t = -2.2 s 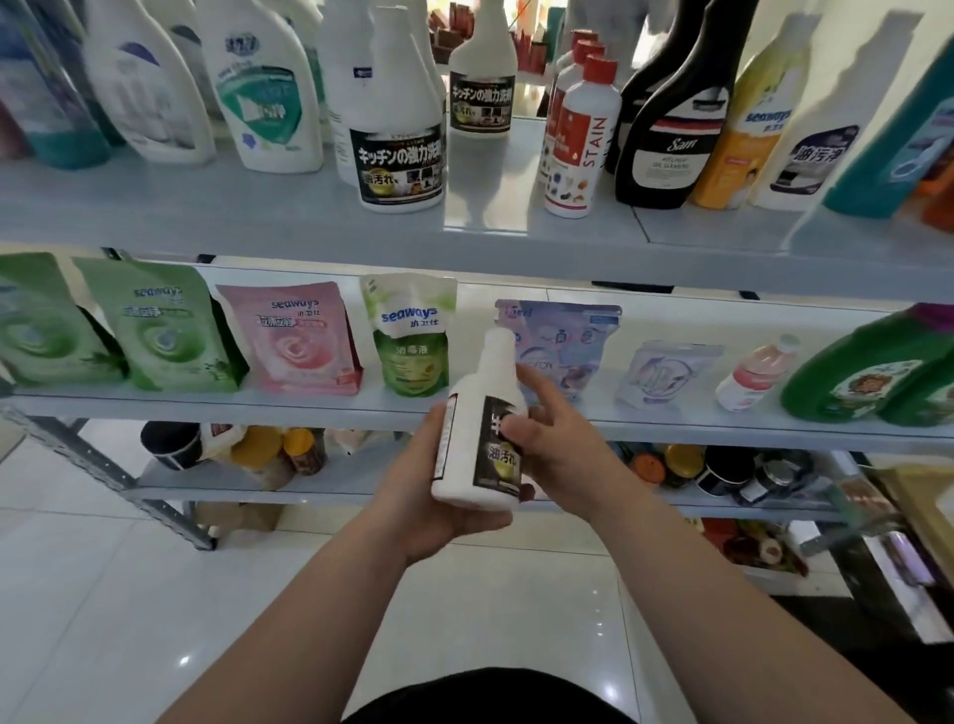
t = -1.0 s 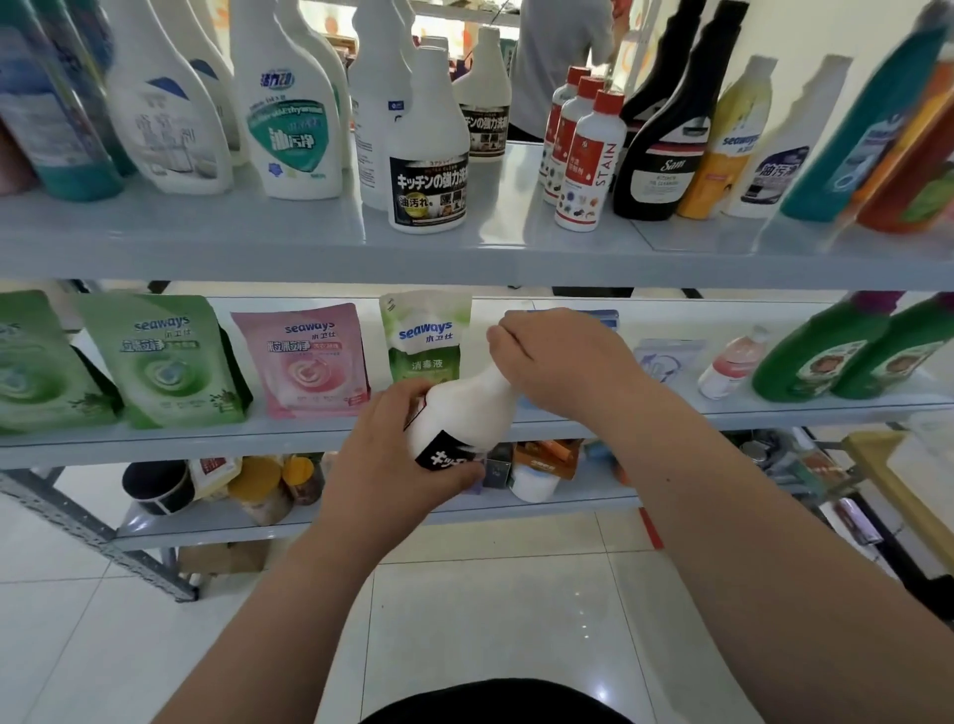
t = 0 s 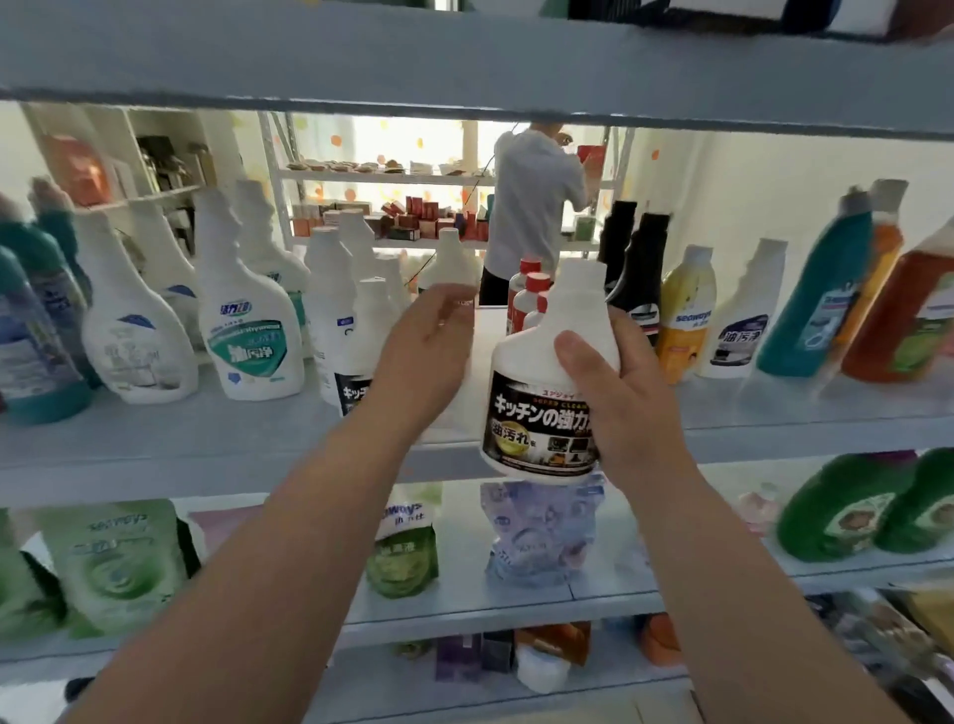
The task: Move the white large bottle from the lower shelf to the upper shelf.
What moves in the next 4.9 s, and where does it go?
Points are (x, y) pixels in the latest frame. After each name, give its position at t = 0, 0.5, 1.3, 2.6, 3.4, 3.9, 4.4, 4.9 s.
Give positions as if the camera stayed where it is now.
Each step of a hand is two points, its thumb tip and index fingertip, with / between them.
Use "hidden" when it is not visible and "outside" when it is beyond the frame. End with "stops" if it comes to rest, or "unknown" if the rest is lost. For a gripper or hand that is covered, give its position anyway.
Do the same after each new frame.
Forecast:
large white bottle with black label: (549, 382) (568, 313) (572, 321) (485, 382) (452, 286) (434, 291) (441, 308) (441, 308)
large white bottle with black label: (450, 269) (450, 269) (484, 320) (390, 391) (395, 380) (388, 387) (437, 468) (490, 532)
left hand: (462, 308)/(480, 292) (479, 272)/(457, 209) (495, 271)/(475, 245) (406, 421)/(373, 343) (404, 406)/(378, 321) (394, 413)/(363, 348) (412, 498)/(408, 436) (488, 601)/(456, 517)
right hand: (560, 334)/(567, 303) (595, 257)/(584, 240) (598, 266)/(590, 246) (469, 350)/(494, 328) (441, 314)/(440, 287) (441, 313)/(426, 279) (463, 430)/(451, 409) (522, 512)/(519, 480)

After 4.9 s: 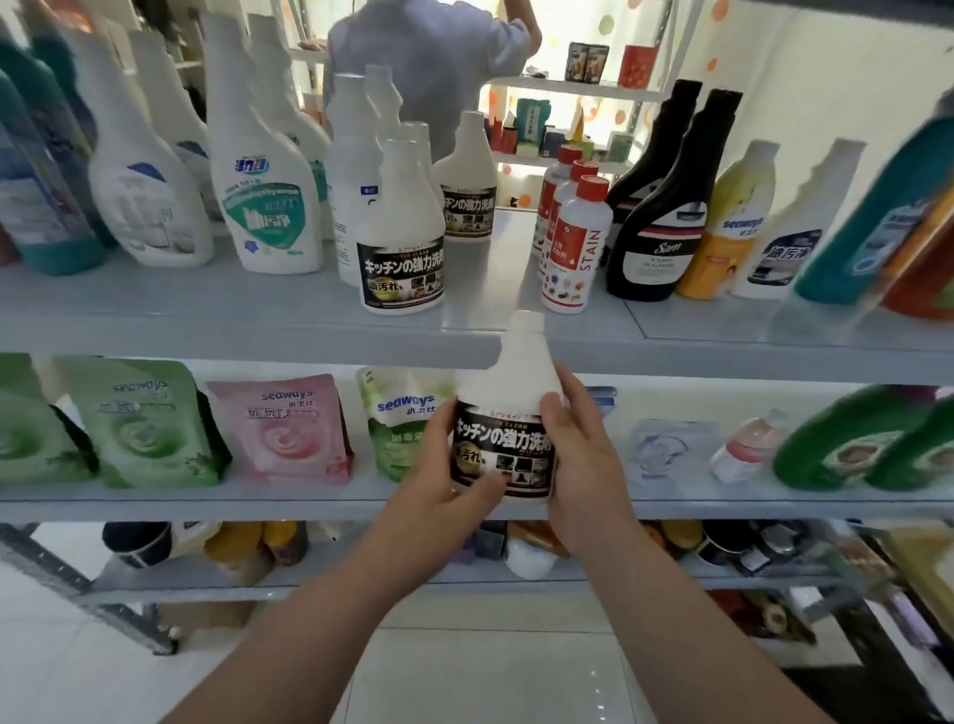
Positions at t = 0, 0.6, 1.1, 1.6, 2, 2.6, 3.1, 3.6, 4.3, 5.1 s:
large white bottle with black label: (507, 415) (589, 508) (624, 548) (577, 596) (510, 636) (426, 630) (441, 559) (454, 500) (499, 274) (482, 211)
left hand: (502, 473)/(474, 398) (606, 515)/(585, 508) (609, 548)/(626, 557) (562, 598)/(591, 608) outside/(499, 610) (399, 632)/(448, 622) (451, 603)/(419, 518) (457, 529)/(443, 448) (435, 348)/(428, 304) (402, 370)/(404, 326)
right hand: (542, 397)/(541, 368) (620, 481)/(575, 486) (660, 510)/(617, 522) (607, 570)/(553, 561) (512, 703)/(512, 583) (472, 606)/(447, 551) (472, 496)/(464, 486) (493, 394)/(515, 430) (475, 283)/(532, 226) (456, 217)/(506, 187)

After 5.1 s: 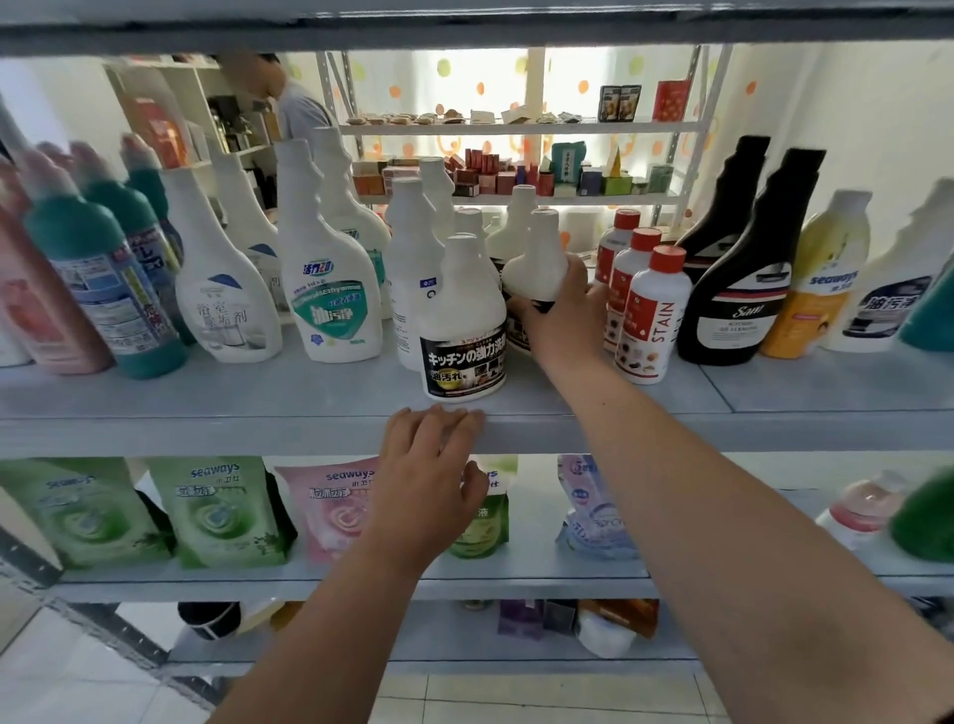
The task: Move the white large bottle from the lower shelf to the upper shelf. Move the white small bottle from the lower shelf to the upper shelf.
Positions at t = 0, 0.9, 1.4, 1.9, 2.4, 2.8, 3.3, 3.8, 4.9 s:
small white STAIN bottle with red cap: (651, 316) (651, 316) (651, 316) (706, 366) (644, 506) (613, 606) (694, 643) (795, 638) (684, 668)
left hand: (469, 459)/(469, 411) (485, 461)/(467, 414) (668, 344)/(600, 304) (725, 397)/(665, 361) (607, 523)/(617, 485) (544, 556)/(591, 554) (646, 645)/(643, 581) (747, 652)/(743, 643) (663, 710)/(634, 591)
right hand: (515, 294)/(564, 258) (651, 431)/(637, 413) (719, 385)/(724, 382) (744, 399)/(716, 367) (678, 538)/(662, 488) (625, 603)/(608, 543) (712, 590)/(671, 563) (768, 594)/(723, 581) (686, 557)/(695, 600)

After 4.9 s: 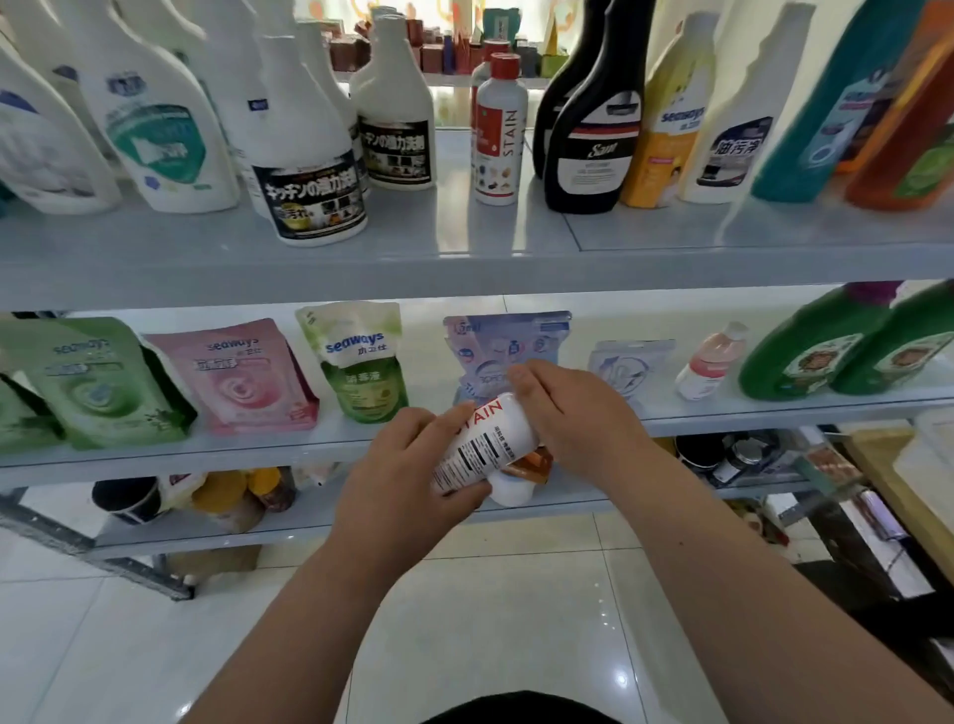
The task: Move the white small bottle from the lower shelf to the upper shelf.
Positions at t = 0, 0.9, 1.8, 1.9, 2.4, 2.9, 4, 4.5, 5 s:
small white STAIN bottle with red cap: (486, 440) (492, 259) (565, 173) (559, 175) (462, 139) (448, 123) stops
small white STAIN bottle with red cap: (499, 131) (499, 131) (491, 139) (478, 154) (424, 167) (429, 167) (510, 428) (635, 450) (678, 468)
left hand: (487, 488)/(468, 399) (465, 279)/(464, 217) (512, 178)/(468, 115) (499, 194)/(456, 122) (452, 213)/(403, 151) (451, 217)/(429, 176) (445, 416)/(480, 415) (608, 475)/(640, 450) (727, 503)/(666, 455)
right hand: (513, 367)/(519, 403) (517, 244)/(532, 192) (548, 184)/(589, 113) (541, 186)/(580, 122) (447, 155)/(461, 131) (486, 238)/(479, 227) (508, 420)/(503, 391) (634, 404)/(611, 403) (695, 405)/(678, 399)

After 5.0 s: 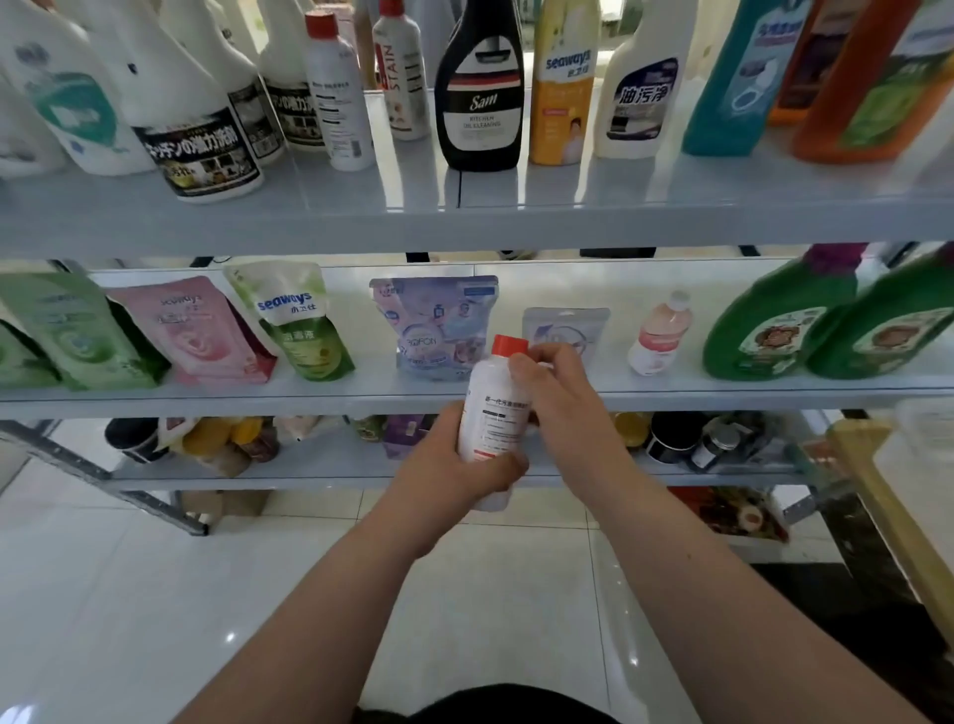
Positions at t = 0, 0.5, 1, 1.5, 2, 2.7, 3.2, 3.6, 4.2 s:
small white STAIN bottle with red cap: (495, 421) (468, 388) (381, 338) (287, 149) (322, 115) (332, 116) (333, 114) (387, 101) (393, 82)
small white STAIN bottle with red cap: (401, 72) (401, 72) (401, 72) (401, 72) (401, 72) (393, 78) (385, 112) (427, 124) (441, 137)
left hand: (529, 457)/(503, 411) (467, 433)/(446, 357) (395, 373)/(422, 337) (299, 201)/(287, 144) (344, 162)/(307, 110) (350, 162)/(319, 112) (350, 166)/(321, 114) (403, 140)/(371, 113) (418, 150)/(383, 112)
right hand: (510, 359)/(511, 355) (477, 314)/(499, 354) (381, 228)/(408, 266) (292, 39)/(292, 46) (356, 39)/outside (368, 23)/outside (371, 37)/(371, 8) (396, 58)/(415, 18) (421, 173)/(457, 81)

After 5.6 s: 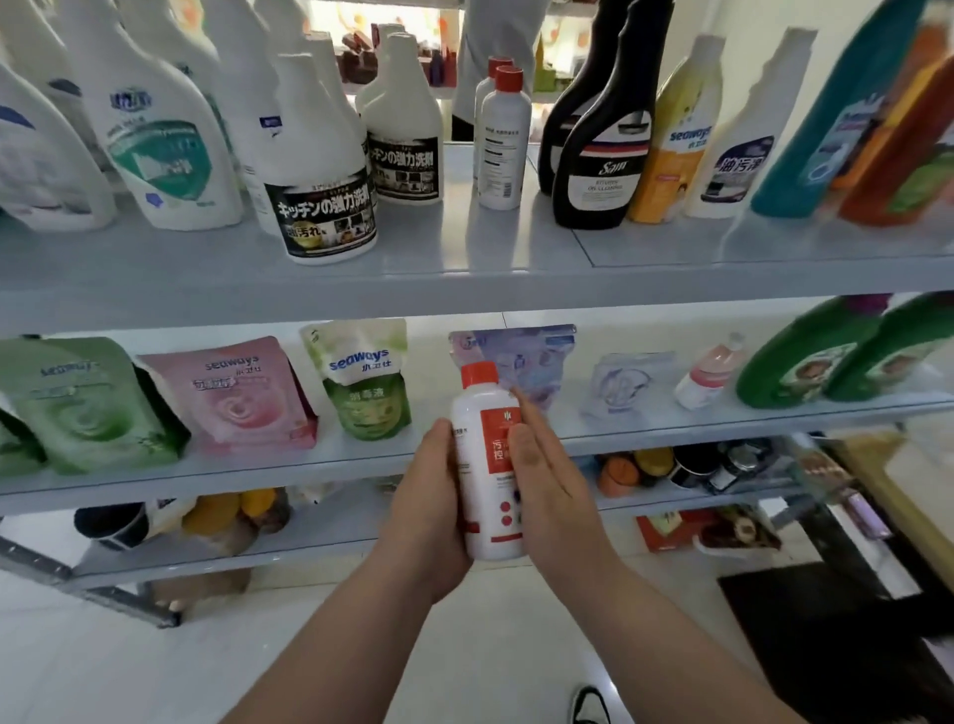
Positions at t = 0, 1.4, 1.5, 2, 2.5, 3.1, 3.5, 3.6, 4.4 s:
small white STAIN bottle with red cap: (490, 463) (547, 411) (539, 423) (471, 421) (483, 264) (529, 171) (521, 169) stops
left hand: (455, 414)/(511, 422) (567, 459)/(529, 404) (556, 459)/(529, 415) (432, 434)/(434, 421) (472, 295)/(457, 283) (480, 238)/(463, 227) (475, 248)/(459, 236) (474, 249)/(459, 236) (479, 267)/(473, 258)
right hand: (511, 429)/(504, 387) (557, 336)/(569, 374) (552, 341)/(565, 378) (487, 391)/(481, 355) (516, 280)/(513, 263) (499, 228)/(548, 167) (498, 222)/(541, 199) (497, 217)/(540, 200) (609, 246)/(608, 257)

